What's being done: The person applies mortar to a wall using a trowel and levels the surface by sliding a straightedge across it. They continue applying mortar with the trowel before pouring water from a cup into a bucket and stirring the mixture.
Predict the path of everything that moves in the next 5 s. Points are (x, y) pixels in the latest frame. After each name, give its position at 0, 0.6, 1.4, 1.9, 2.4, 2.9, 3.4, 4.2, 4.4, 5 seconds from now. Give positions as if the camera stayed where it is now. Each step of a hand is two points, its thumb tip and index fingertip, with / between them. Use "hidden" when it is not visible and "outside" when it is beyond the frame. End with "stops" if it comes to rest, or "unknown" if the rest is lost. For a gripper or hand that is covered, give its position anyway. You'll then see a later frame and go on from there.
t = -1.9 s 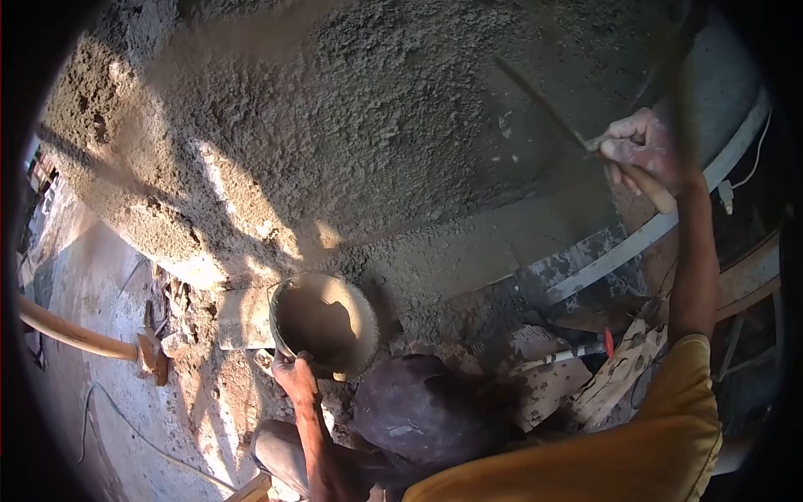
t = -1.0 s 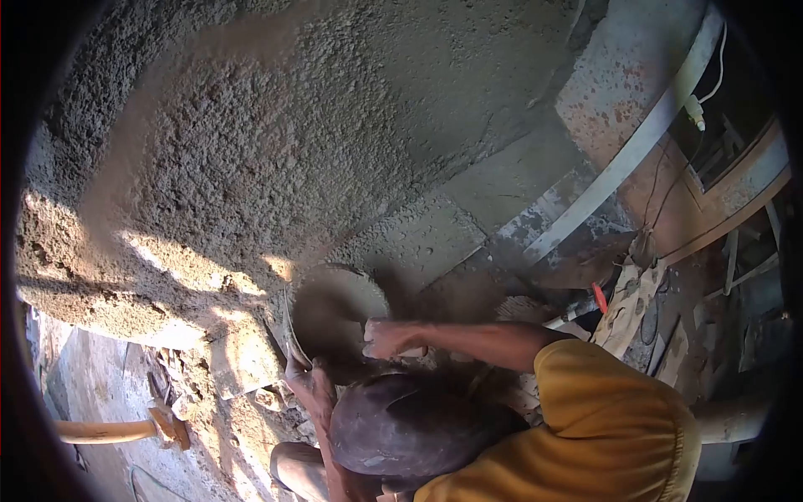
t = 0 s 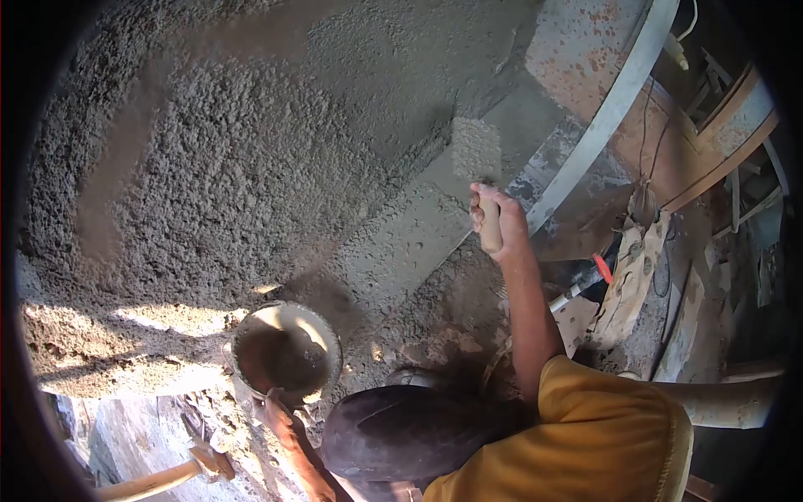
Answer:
mortar-coated bucket: (286, 353) (257, 378) (328, 325) (310, 323) (267, 382) (277, 389) (296, 372) (284, 360) (267, 385) (274, 385)
wooden-handled trowel: (481, 178) (476, 93) (362, 291) (340, 328) (494, 209) (292, 243) (316, 325) (365, 254) (479, 166) (349, 266)
left hand: (279, 394)/(266, 382) (247, 420)/(251, 417) (313, 348)/(303, 335) (304, 359)/(293, 347) (263, 422)/(255, 413) (278, 428)/(267, 420) (293, 398)/(272, 382) (282, 404)/(266, 393) (266, 426)/(257, 418) (273, 421)/(262, 413)
right hand: (485, 187)/(474, 187) (458, 97)/(475, 99) (375, 321)/(383, 318) (366, 337)/(360, 345) (473, 232)/(472, 225) (299, 309)/(302, 294) (346, 346)/(350, 343) (383, 276)/(368, 275) (474, 187)/(465, 180) (378, 309)/(376, 292)

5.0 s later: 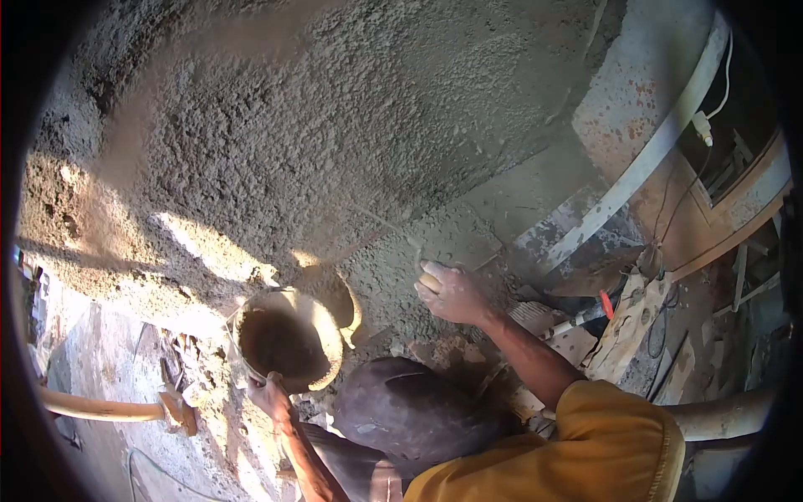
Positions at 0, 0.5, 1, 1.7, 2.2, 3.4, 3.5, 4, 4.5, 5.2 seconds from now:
mortar-coated bucket: (287, 340) (312, 327) (329, 301) (264, 320) (256, 339) (300, 311) (300, 311) (325, 292) (277, 312) (297, 342)
wooden-handled trowel: (406, 238) (330, 298) (351, 326) (576, 144) (507, 137) (329, 272) (333, 278) (344, 315) (550, 153) (355, 313)
left hand: (274, 375)/(265, 365) (294, 352)/(279, 330) (309, 340)/(300, 325) (247, 366)/(246, 357) (243, 376)/(236, 366) (284, 342)/(271, 325) (287, 339)/(270, 320) (311, 337)/(300, 322) (268, 360)/(256, 349) (290, 378)/(273, 363)
right hand: (421, 281)/(422, 267) (361, 326)/(361, 317) (364, 326)/(360, 339) (573, 151)/(565, 147) (482, 180)/(491, 167) (342, 305)/(346, 301) (341, 309)/(351, 312) (362, 318)/(353, 332) (546, 168)/(533, 151) (386, 340)/(389, 335)

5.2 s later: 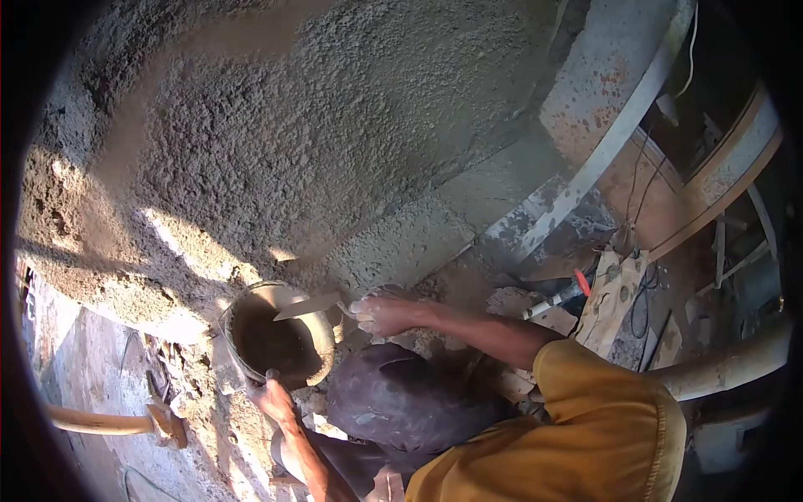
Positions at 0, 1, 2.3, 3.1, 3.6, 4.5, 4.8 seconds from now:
mortar-coated bucket: (279, 336) (291, 295) (269, 310) (199, 443) (254, 451) (218, 452) (185, 454)
wooden-handled trowel: (334, 301) (317, 261) (532, 145) (405, 281) (260, 399) (425, 250) (448, 228)
left hand: (273, 372)/(256, 359) (280, 327)/(263, 310) (252, 346)/(251, 341) (229, 467)/(228, 469) (280, 461)/(281, 458) (245, 478)/(244, 475) (219, 475)/(219, 478)
right hand: (365, 326)/(367, 322) (330, 290)/(337, 287) (526, 149)/(519, 149) (400, 305)/(410, 308) (279, 405)/(287, 404) (420, 283)/(429, 275) (447, 252)/(456, 248)

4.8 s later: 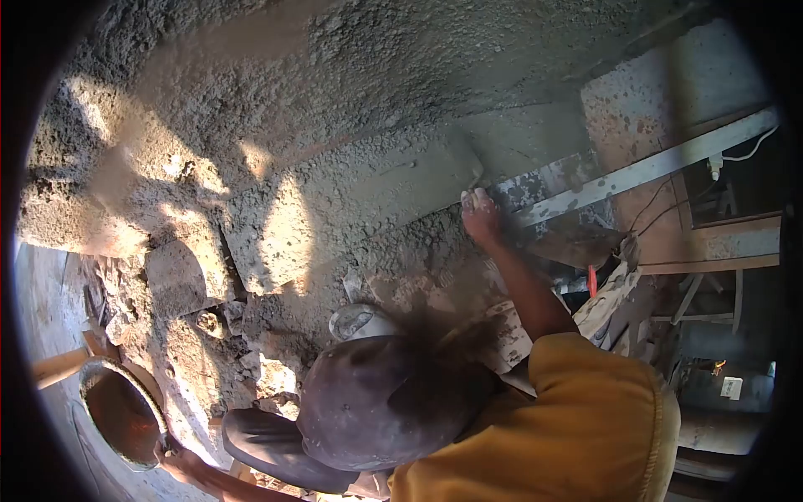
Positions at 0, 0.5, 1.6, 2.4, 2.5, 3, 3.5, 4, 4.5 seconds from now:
mortar-coated bucket: (123, 413) (141, 397) (136, 409) (147, 424) (148, 427) (148, 422) (147, 416) (145, 400) (146, 396)
wooden-handled trowel: (472, 169) (546, 133) (413, 170) (278, 186) (274, 195) (315, 182) (249, 203) (296, 275) (416, 219)
left hand: (161, 437)/(160, 438) (161, 428)/(160, 425) (166, 437)/(167, 436) (178, 456)/(178, 454) (179, 458)/(180, 456) (177, 453)/(179, 450) (176, 450)/(178, 447) (171, 432)/(172, 432) (171, 427)/(174, 425)
right hand: (463, 196)/(472, 194) (529, 154)/(539, 155) (405, 182)/(403, 191) (301, 207)/(297, 191) (299, 210)/(291, 199) (325, 204)/(334, 204) (269, 223)/(272, 214) (311, 276)/(323, 272) (408, 242)/(414, 251)

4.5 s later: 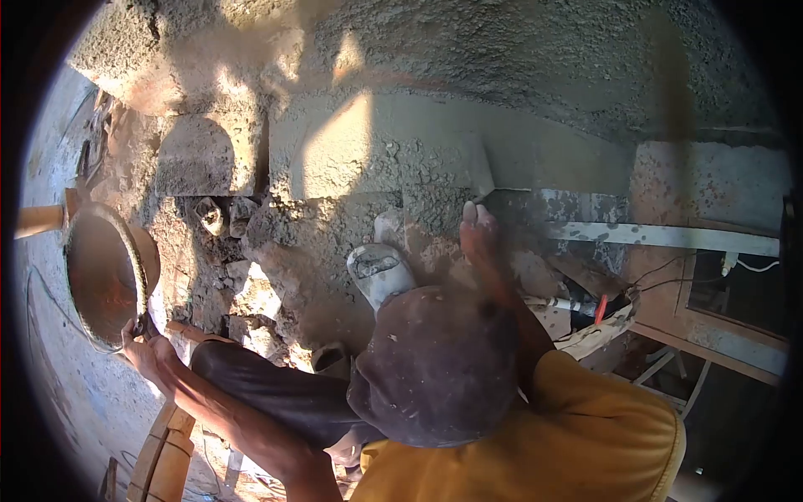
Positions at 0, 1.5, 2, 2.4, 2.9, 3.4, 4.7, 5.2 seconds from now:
mortar-coated bucket: (110, 276) (116, 268) (118, 266) (121, 246) (128, 238) (135, 223) (128, 244) (206, 194)
wooden-handled trowel: (481, 186) (341, 128) (364, 144) (406, 174) (510, 246) (486, 245) (460, 247) (284, 182)
left hand: (128, 321)/(131, 319) (132, 318)/(135, 315) (130, 314)/(135, 309) (136, 292)/(140, 282) (139, 286)/(143, 276) (143, 279)/(148, 276) (138, 293)/(141, 293) (187, 252)/(187, 249)
right hand: (466, 204)/(464, 215) (346, 173)/(347, 161) (365, 193)/(373, 189) (392, 216)/(397, 211) (490, 247)/(491, 255) (472, 247)/(468, 255) (466, 264)/(461, 274) (304, 238)/(314, 235)

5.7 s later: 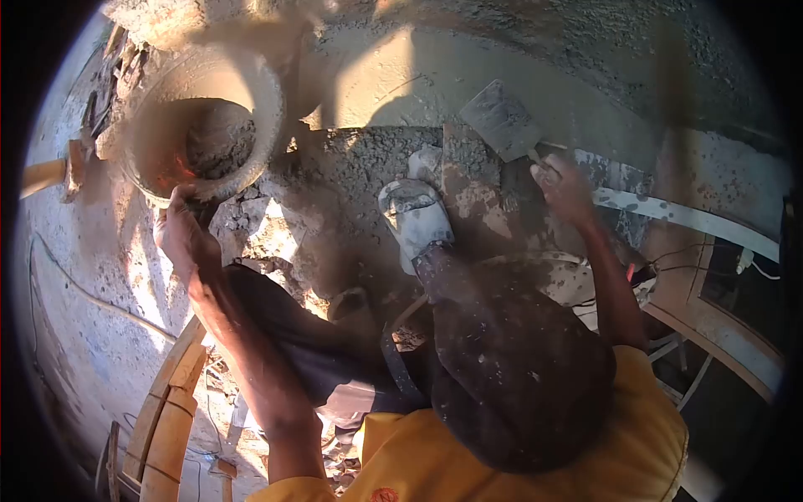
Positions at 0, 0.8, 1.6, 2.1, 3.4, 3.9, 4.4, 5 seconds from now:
mortar-coated bucket: (203, 128) (202, 131) (213, 122) (229, 122) (132, 233) (138, 229) (122, 240) hidden
wooden-handled trowel: (519, 141) (520, 187) (494, 168) (408, 97) (454, 181) hidden hidden hidden
long metal straightedge: (690, 218) (690, 218) (690, 218) (690, 218) (690, 218) (690, 218) (718, 237) (748, 262)
left hand: (183, 200)/(188, 185) (197, 210)/(192, 181) (196, 175)/(198, 174) (205, 170)/(208, 171) (154, 262)/(157, 256) (180, 230)/(191, 226) unknown
right hand: (534, 171)/(544, 163) (534, 197)/(543, 193) (506, 174)/(515, 177) (426, 123)/(436, 132) (456, 176)/(457, 188) (717, 202)/(727, 229) unknown

